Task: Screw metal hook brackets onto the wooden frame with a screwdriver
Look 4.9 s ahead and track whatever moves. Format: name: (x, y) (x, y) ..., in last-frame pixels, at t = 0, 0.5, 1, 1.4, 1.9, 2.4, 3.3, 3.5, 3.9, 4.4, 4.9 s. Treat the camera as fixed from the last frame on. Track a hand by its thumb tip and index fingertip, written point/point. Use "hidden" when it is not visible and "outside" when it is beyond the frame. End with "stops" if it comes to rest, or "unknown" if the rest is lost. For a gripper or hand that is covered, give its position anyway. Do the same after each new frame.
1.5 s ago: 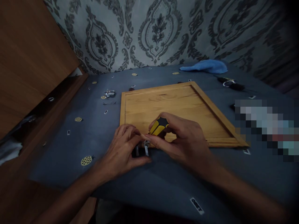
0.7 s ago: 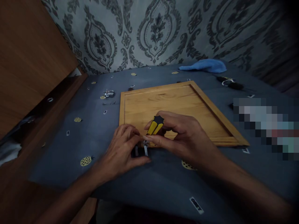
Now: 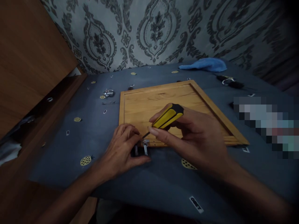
yellow and black screwdriver: (164, 120) (158, 125) (157, 125) (158, 127) (164, 124) (162, 127) (154, 129) (156, 125) (158, 125) (156, 126) (154, 126)
right hand: (148, 124)/(154, 132) (149, 129)/(150, 134) (149, 130)/(155, 138) (151, 133)/(156, 140) (152, 131)/(153, 133) (154, 133)/(154, 136) (142, 134)/(145, 136) (143, 131)/(149, 134) (145, 133)/(148, 134) (145, 134)/(151, 138) (142, 137)/(150, 138)

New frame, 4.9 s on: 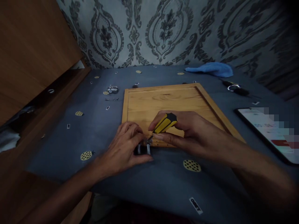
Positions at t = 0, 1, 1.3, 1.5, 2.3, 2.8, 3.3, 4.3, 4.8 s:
yellow and black screwdriver: (163, 125) (190, 112) (178, 124) (174, 127) (163, 133) (162, 128) (161, 128) (156, 129) (160, 126)
left hand: (153, 159)/(148, 142) (153, 158)/(148, 142) (154, 158)/(149, 141) (153, 157)/(149, 141) (152, 156)/(150, 140) (151, 154)/(151, 140) (152, 155)/(148, 143) (160, 141)/(155, 113) (171, 131)/(164, 124)
right hand: (151, 135)/(157, 137) (166, 119)/(164, 122) (162, 131)/(164, 133) (161, 133)/(160, 134) (151, 138)/(158, 140) (156, 137)/(157, 143) (152, 138)/(159, 141) (153, 140)/(164, 147) (157, 146)/(154, 135)

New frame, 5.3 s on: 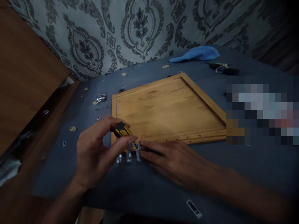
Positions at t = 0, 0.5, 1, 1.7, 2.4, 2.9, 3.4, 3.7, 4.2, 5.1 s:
yellow and black screwdriver: (125, 132) (126, 131) (125, 135) (126, 135) (126, 136) (125, 138) (125, 137) (125, 137) (120, 136) (121, 134)
left hand: (135, 135)/(129, 132) (130, 133)/(133, 117) (130, 138)/(134, 121) (128, 134)/(135, 117) (130, 137)/(138, 120) (128, 136)/(139, 121) (126, 135)/(141, 122) (125, 135)/(140, 122) (121, 132)/(131, 116) (122, 131)/(131, 119)

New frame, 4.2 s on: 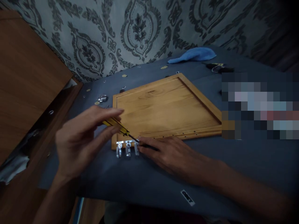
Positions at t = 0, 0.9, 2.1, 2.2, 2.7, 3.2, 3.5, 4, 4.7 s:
yellow and black screwdriver: (118, 127) (119, 127) (121, 128) (121, 128) (118, 132) (118, 131) (120, 131) (121, 132) (121, 128)
left hand: (119, 125)/(126, 109) (121, 125)/(128, 113) (123, 125)/(128, 115) (123, 127)/(129, 117) (119, 130)/(125, 119) (120, 129)/(126, 119) (120, 130)/(127, 119) (120, 131)/(127, 121) (118, 126)/(119, 114)
right hand: (150, 154)/(138, 149) (151, 153)/(138, 149) (150, 153)/(138, 149) (150, 153)/(138, 149) (149, 152)/(137, 149) (149, 153)/(137, 149) (150, 154)/(137, 150) (148, 153)/(137, 149) (149, 140)/(136, 122)

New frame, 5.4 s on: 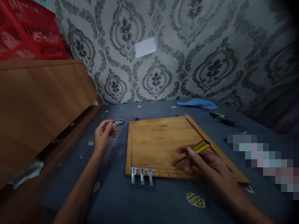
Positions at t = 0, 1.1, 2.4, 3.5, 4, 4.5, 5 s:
yellow and black screwdriver: (195, 151) (175, 144) (171, 139) stops
left hand: (112, 120)/(115, 121) (117, 124)/(116, 121) (119, 125)/(118, 122) unknown
right hand: (185, 147)/(179, 156) (173, 145)/(172, 142) (121, 124)/(122, 120) (121, 125)/(123, 122) stops

